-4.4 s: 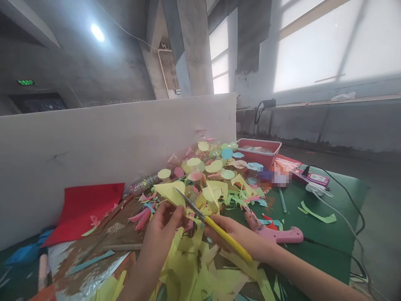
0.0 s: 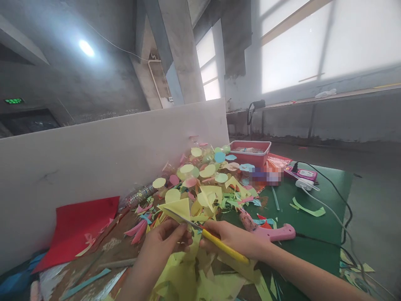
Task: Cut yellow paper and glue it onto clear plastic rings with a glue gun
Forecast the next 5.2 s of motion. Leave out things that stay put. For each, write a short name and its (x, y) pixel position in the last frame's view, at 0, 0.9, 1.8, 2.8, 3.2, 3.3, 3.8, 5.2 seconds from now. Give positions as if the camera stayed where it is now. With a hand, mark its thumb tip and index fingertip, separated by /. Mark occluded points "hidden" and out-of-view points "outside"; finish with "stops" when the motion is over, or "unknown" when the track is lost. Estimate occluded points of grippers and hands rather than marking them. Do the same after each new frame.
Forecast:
scissors with red and yellow handles: (207, 233) (206, 232) (207, 232) (216, 210) (216, 211) (215, 211) (216, 210) (207, 224)
folded yellow paper piece: (177, 209) (178, 208) (182, 213) (200, 225) (203, 233) (207, 237) (210, 239) (163, 197)
left hand: (192, 223)/(187, 234) (188, 218)/(183, 232) (193, 222)/(189, 237) (190, 221)/(187, 224) (196, 230)/(202, 234) (196, 230)/(200, 233) (206, 249)/(206, 234) (153, 209)/(154, 206)
right hand: (199, 250)/(205, 244) (197, 250)/(206, 246) (198, 250)/(209, 248) (201, 213)/(216, 231) (201, 215)/(215, 233) (200, 215)/(215, 232) (202, 214)/(215, 232) (203, 232)/(217, 232)

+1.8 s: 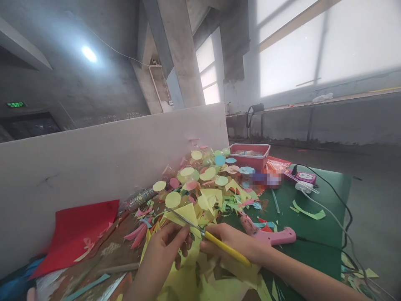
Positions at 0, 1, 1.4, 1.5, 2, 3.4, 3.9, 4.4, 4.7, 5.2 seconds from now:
scissors with red and yellow handles: (208, 235) (218, 213) (218, 213) (218, 213) (217, 214) (208, 227) (201, 245) (200, 249) (213, 241) (213, 241)
folded yellow paper piece: (184, 216) (201, 228) (205, 236) (209, 240) (211, 243) (165, 201) (170, 203) (182, 217) (197, 221) (202, 228)
left hand: (194, 225)/(190, 241) (191, 224)/(188, 227) (197, 234)/(202, 237) (197, 234)/(200, 237) (207, 253)/(207, 237) (154, 212)/(156, 209) (156, 212)/(157, 206) (168, 216)/(170, 217) (183, 226)/(187, 227) (178, 222)/(181, 223)
right hand: (200, 253)/(210, 251) (202, 216)/(217, 235) (202, 218)/(216, 236) (201, 218)/(216, 235) (203, 217)/(216, 236) (203, 235)/(218, 235) (212, 247)/(213, 241) (213, 253)/(213, 246) (204, 240)/(205, 229) (210, 223)/(218, 232)

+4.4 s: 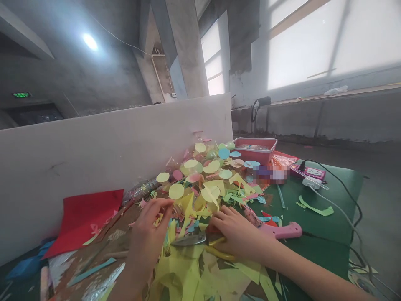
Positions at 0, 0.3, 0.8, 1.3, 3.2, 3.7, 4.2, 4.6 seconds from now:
scissors with red and yellow handles: (204, 239) (219, 232) stops
pink glue gun: (268, 229) (268, 229) (268, 229) (268, 229) (266, 232) (267, 231) (283, 222) (271, 225)
folded yellow paper piece: (186, 207) (202, 212) (206, 219) (207, 230) (211, 260) stops
clear plastic ring cup: hidden hidden hidden hidden (199, 216) (204, 225) (207, 229) (213, 236)
left hand: (172, 205)/(174, 207) (187, 216)/(191, 217) (182, 212)/(184, 213) (177, 212)/(178, 216) (197, 224)/(203, 217) (205, 233)/(208, 214) (205, 241)/(211, 216) (218, 247)/(208, 216)
right hand: (216, 243)/(216, 236) (207, 231)/(209, 219) (213, 214)/(222, 223) (210, 221)/(218, 230) (278, 235)/(270, 225) (287, 237)/(271, 222) (273, 234)/(264, 225) (259, 234)/(250, 235)

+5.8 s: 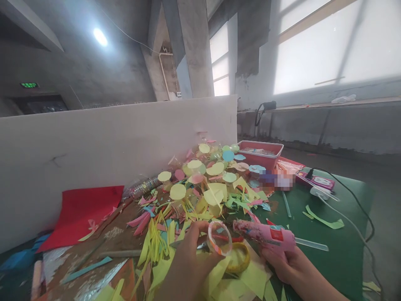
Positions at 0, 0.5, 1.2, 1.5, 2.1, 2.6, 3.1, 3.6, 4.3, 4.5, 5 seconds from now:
pink glue gun: (269, 236) (269, 236) (268, 235) (271, 235) (266, 242) (267, 242) (270, 241) (271, 248) (271, 247) (270, 247) (272, 240)
clear plastic ring cup: (219, 238) (219, 239) (219, 237) (210, 229) (208, 227) (208, 226) (206, 224) (218, 234) stops
left hand: (223, 248)/(218, 233) (223, 248)/(217, 232) (224, 247)/(217, 232) (215, 234)/(208, 223) (212, 230)/(205, 221) (210, 232)/(204, 220) (207, 229)/(203, 218) (218, 243)/(214, 223) stops
right hand: (259, 248)/(239, 237) (259, 248)/(245, 245) (260, 245)/(241, 238) (263, 244)/(243, 234) (259, 253)/(240, 240) (258, 252)/(239, 242) (260, 252)/(245, 250) (265, 260)/(241, 250) unknown

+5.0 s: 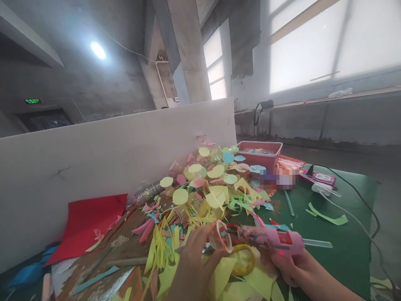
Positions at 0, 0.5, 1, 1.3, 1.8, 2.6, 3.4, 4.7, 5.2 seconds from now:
folded yellow paper piece: (222, 273) (222, 273) (222, 273) (222, 273) (222, 273) (222, 273) (222, 273) (223, 261) (236, 237)
clear plastic ring cup: (222, 237) (228, 244) (228, 244) (228, 243) (221, 233) (197, 218) (194, 217) (199, 219) (205, 223)
left hand: (222, 246)/(218, 227) (226, 252)/(223, 236) (227, 253)/(224, 237) (226, 253)/(224, 237) (222, 241)/(214, 229) (197, 223)/(188, 216) (194, 223)/(188, 215) (199, 226)/(193, 217) (206, 231)/(198, 220)
right hand: (269, 249)/(249, 250) (268, 245)/(258, 259) (270, 245)/(269, 267) (264, 244)/(274, 267) (267, 238)/(262, 252) unknown

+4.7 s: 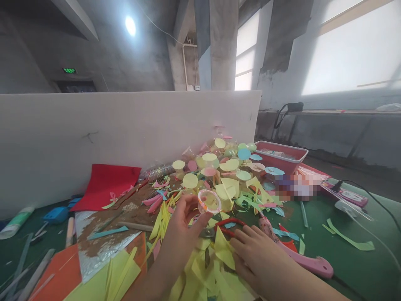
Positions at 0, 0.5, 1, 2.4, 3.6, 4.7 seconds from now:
folded yellow paper piece: (224, 247) (241, 229) (240, 212) (226, 220) (225, 216) outside
clear plastic ring cup: (209, 202) (215, 207) (228, 221) (221, 224) (214, 219) outside
left hand: (210, 209)/(203, 200) (216, 215)/(208, 203) (231, 228)/(224, 216) (228, 230)/(222, 221) (220, 222)/(216, 212) outside
right hand: (239, 252)/(240, 259) (258, 228)/(244, 224) (242, 208)/(259, 221) (232, 216)/(219, 205) (251, 205)/(235, 189) (263, 183)/(248, 197)

